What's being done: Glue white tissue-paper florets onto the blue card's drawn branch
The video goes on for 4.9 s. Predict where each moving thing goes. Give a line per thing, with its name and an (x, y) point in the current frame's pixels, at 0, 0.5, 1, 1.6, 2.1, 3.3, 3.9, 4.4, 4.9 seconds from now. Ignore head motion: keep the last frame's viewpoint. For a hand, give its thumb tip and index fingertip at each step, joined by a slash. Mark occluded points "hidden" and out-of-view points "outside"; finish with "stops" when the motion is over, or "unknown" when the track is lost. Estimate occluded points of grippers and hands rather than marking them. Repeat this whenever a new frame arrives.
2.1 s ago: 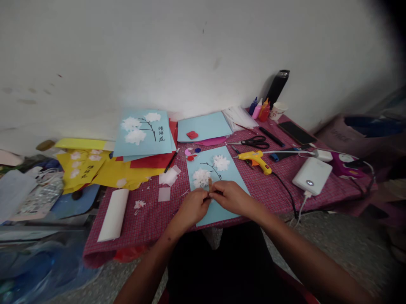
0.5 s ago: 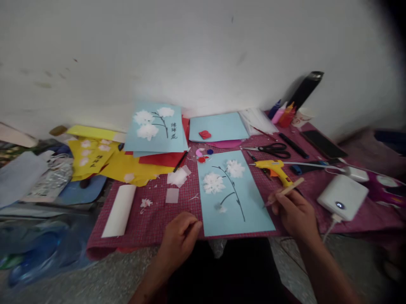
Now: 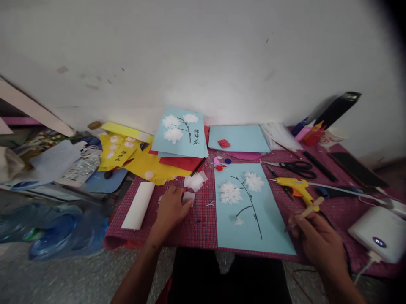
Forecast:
wooden stick tool with dark red tip: (304, 214) (280, 188) (247, 212) (251, 226) (254, 233) (257, 254) (304, 229) stops
white tissue-paper square: (189, 198) (194, 195) (206, 209) (216, 222) (224, 233) (229, 259) (204, 217) (201, 215) (201, 215)
left hand: (190, 199)/(186, 195) (190, 196)/(189, 202) (207, 208)/(207, 207) (214, 225)/(218, 218) (223, 231)/(224, 228) (230, 256)/(233, 255) (199, 218)/(208, 209) (195, 188)/(197, 184) (194, 181)/(195, 186)
right hand: (295, 216)/(294, 217) (274, 191)/(275, 194) (234, 211)/(234, 213) (236, 224)/(235, 223) (241, 230)/(240, 229) (245, 250)/(245, 260) (292, 224)/(292, 223) (289, 224)/(287, 225) (289, 225)/(287, 224)

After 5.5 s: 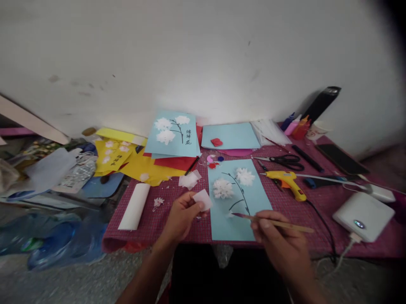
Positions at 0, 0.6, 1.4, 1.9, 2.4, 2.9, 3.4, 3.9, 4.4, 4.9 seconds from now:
wooden stick tool with dark red tip: (272, 222) (251, 222) (248, 228) (261, 232) (247, 241) (251, 236) (258, 229) (256, 231) (256, 240) (250, 246)
white tissue-paper square: (202, 200) (215, 218) (219, 228) (219, 231) (224, 239) (224, 235) (225, 234) (223, 235) (221, 235) (223, 251)
left hand: (204, 202)/(204, 200) (217, 220)/(221, 218) (224, 233)/(226, 223) (223, 237)/(224, 225) (227, 240)/(230, 234) (227, 238)/(230, 235) (229, 236)/(232, 232) (227, 236)/(230, 235) (224, 233)/(228, 234) (227, 248)/(231, 247)
right hand: (263, 221)/(259, 217) (241, 220)/(237, 217) (241, 227)/(238, 225) (258, 220)/(253, 234) (232, 232)/(233, 243) (240, 224)/(236, 228) (254, 224)/(244, 226) (250, 226)/(242, 228) (244, 238)/(236, 236) (241, 246)/(239, 256)

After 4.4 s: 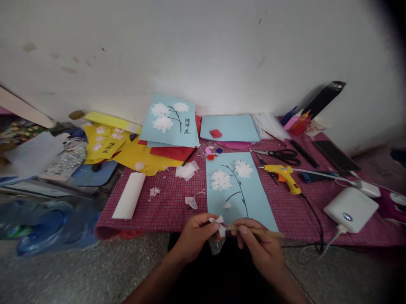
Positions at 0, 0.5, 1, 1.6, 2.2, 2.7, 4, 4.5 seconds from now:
wooden stick tool with dark red tip: (252, 231) (246, 236) (245, 232) (245, 233) (247, 230) (250, 231) (249, 222) (244, 221)
white tissue-paper square: (191, 202) (191, 202) (191, 202) (191, 202) (191, 202) (191, 202) (194, 202) (213, 232)
white tissue-paper square: (219, 225) (220, 241) (219, 240) (222, 238) (224, 237) (222, 237) (214, 210) (214, 210)
left hand: (221, 224)/(224, 225) (224, 238)/(227, 237) (220, 241)/(227, 242) (221, 238)/(228, 242) (222, 240)/(229, 238) (220, 235)/(225, 239) (191, 206)/(196, 206) (205, 244)/(214, 248)
right hand: (241, 229)/(233, 227) (238, 236)/(235, 245) (233, 232)/(232, 237) (235, 234)/(231, 233) (234, 228)/(231, 236) (240, 229)/(236, 233) (238, 219)/(233, 220) (237, 219)/(231, 223)

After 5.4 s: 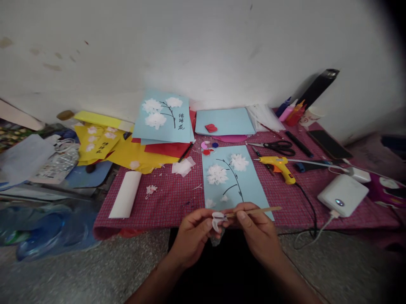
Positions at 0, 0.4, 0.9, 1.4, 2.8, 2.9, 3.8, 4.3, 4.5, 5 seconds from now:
wooden stick tool with dark red tip: (251, 213) (250, 223) (248, 227) (247, 228) (257, 217) (256, 216) (252, 215) (246, 208) (246, 207) (239, 208)
white tissue-paper square: (218, 221) (215, 221) (219, 228) (220, 231) (197, 201) (195, 205) stops
white tissue-paper square: hidden hidden hidden hidden hidden hidden (183, 167) (199, 194) (203, 198) (206, 203)
left hand: (214, 220)/(218, 215) (215, 217)/(215, 218) (217, 226)/(221, 227) (219, 230)/(220, 231) (190, 203)/(200, 196) (182, 196)/(192, 187) (176, 169)/(177, 173) (198, 193)/(195, 195) (200, 198)/(196, 200) (203, 206)/(202, 204)
right hand: (239, 213)/(233, 214) (235, 221)/(231, 230) (231, 225)/(227, 230) (233, 228)/(230, 239) (252, 213)/(248, 215) (251, 213)/(247, 214) (247, 212)/(242, 211) (238, 207)/(234, 201) (239, 207)/(235, 203) (231, 206)/(226, 204)

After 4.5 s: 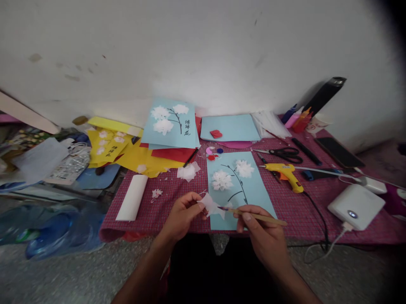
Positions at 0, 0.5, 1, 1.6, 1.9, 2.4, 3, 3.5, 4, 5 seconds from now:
wooden stick tool with dark red tip: (252, 215) (244, 215) (245, 215) (251, 217) (250, 215) (253, 226) (246, 230) (261, 226) (264, 222) (261, 223)
white tissue-paper square: (208, 203) (210, 209) (214, 211) (222, 215) (224, 210) (226, 222) (223, 235) (211, 205) stops
white tissue-paper square: (218, 212) hidden hidden (222, 225) (222, 225) (222, 225) (222, 225) (222, 225) (220, 224) (206, 199)
left hand: (206, 204)/(201, 206) (208, 212)/(207, 210) (214, 212)/(213, 208) (220, 215)/(224, 213) (222, 209)/(224, 210) (225, 223)/(229, 225) (224, 238)/(229, 242) (207, 208)/(213, 202) (205, 237)/(218, 230) (200, 197)/(201, 197)
right hand: (245, 215)/(240, 210) (236, 214)/(231, 211) (237, 213)/(231, 210) (241, 214)/(234, 214) (239, 212)/(235, 213) (238, 228)/(235, 226) (235, 230)/(234, 234) (252, 224)/(250, 225) (253, 221)/(251, 220) (251, 221)/(248, 220)

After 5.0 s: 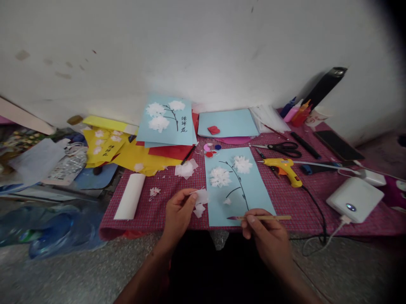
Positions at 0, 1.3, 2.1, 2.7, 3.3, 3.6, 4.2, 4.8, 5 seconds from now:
wooden stick tool with dark red tip: (259, 218) (246, 211) (249, 215) (248, 222) (250, 228) (247, 228) (243, 224) (265, 204) (263, 203)
white tissue-paper square: (200, 197) (210, 207) (218, 213) (217, 217) (218, 223) (220, 232) (222, 233) (196, 202) (189, 195)
left hand: (197, 194)/(198, 194) (208, 203)/(211, 201) (220, 212)/(220, 210) (219, 215)/(222, 214) (222, 224)/(224, 224) (222, 232)/(227, 235) (220, 237)/(230, 231) (191, 200)/(200, 193) (182, 200)/(195, 192)
right hand: (249, 217)/(246, 216) (236, 209)/(232, 207) (237, 213)/(233, 211) (239, 220)/(234, 215) (236, 230)/(232, 230) (234, 226)/(233, 237) (236, 221)/(234, 229) (258, 198)/(257, 203) (254, 199)/(253, 203)

